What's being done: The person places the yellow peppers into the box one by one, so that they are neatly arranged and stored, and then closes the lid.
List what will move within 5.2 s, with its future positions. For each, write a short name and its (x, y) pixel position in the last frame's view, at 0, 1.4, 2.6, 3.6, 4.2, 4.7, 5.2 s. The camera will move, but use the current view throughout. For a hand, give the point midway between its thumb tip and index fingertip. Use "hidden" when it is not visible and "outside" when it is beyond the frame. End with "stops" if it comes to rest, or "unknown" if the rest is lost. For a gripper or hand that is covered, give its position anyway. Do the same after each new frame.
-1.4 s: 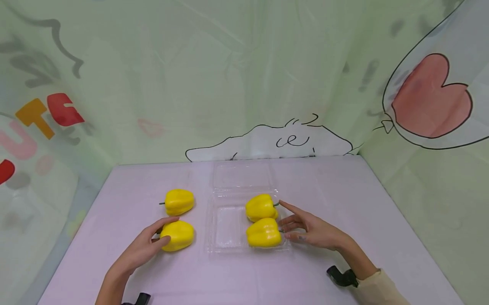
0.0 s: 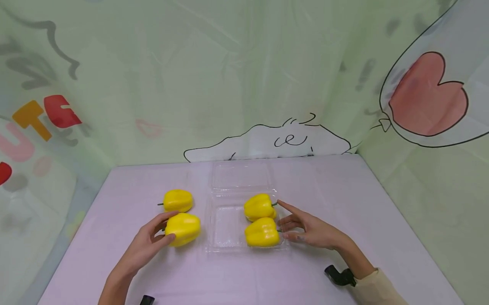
yellow bell pepper: (183, 230) (212, 227) (228, 232) stops
left hand: (191, 222) (220, 221) (238, 227) stops

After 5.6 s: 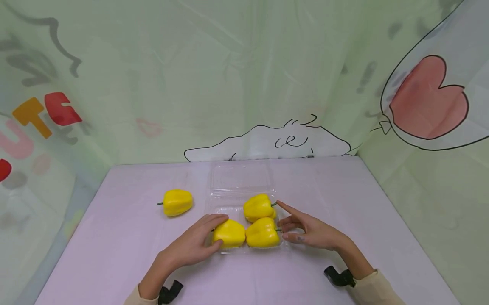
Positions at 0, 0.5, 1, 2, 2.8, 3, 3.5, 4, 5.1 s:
yellow bell pepper: (178, 202) (178, 202) (178, 202) (178, 202) (179, 202) (179, 202) (179, 202) (186, 202) (204, 200)
left hand: (237, 229) (239, 228) (232, 218) (188, 194) (186, 199) (186, 199) (186, 199) (193, 199) (210, 198)

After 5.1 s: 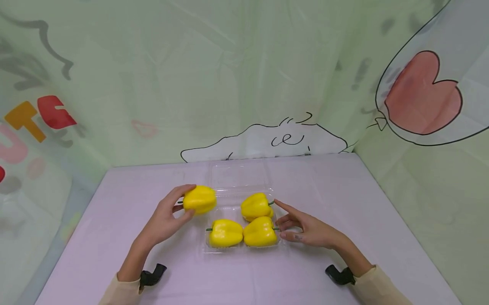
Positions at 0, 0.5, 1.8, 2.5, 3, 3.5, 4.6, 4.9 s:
yellow bell pepper: (200, 200) (213, 203) (224, 205) stops
left hand: (207, 198) (221, 201) (232, 204) stops

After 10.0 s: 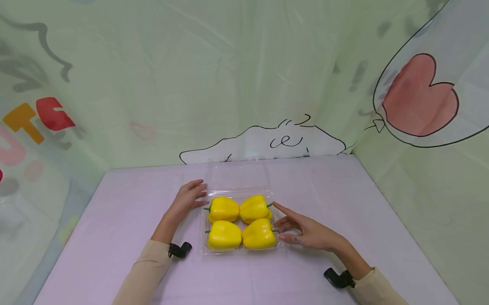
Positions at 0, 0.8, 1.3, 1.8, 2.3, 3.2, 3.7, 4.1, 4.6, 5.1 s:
left hand: (215, 182) (217, 182) (216, 181) (214, 183) (206, 195) (213, 228) (214, 234) (215, 254) stops
right hand: (286, 219) (286, 219) (286, 219) (287, 219) (287, 219) (287, 219) (288, 219) (288, 219) (291, 219) (295, 248)

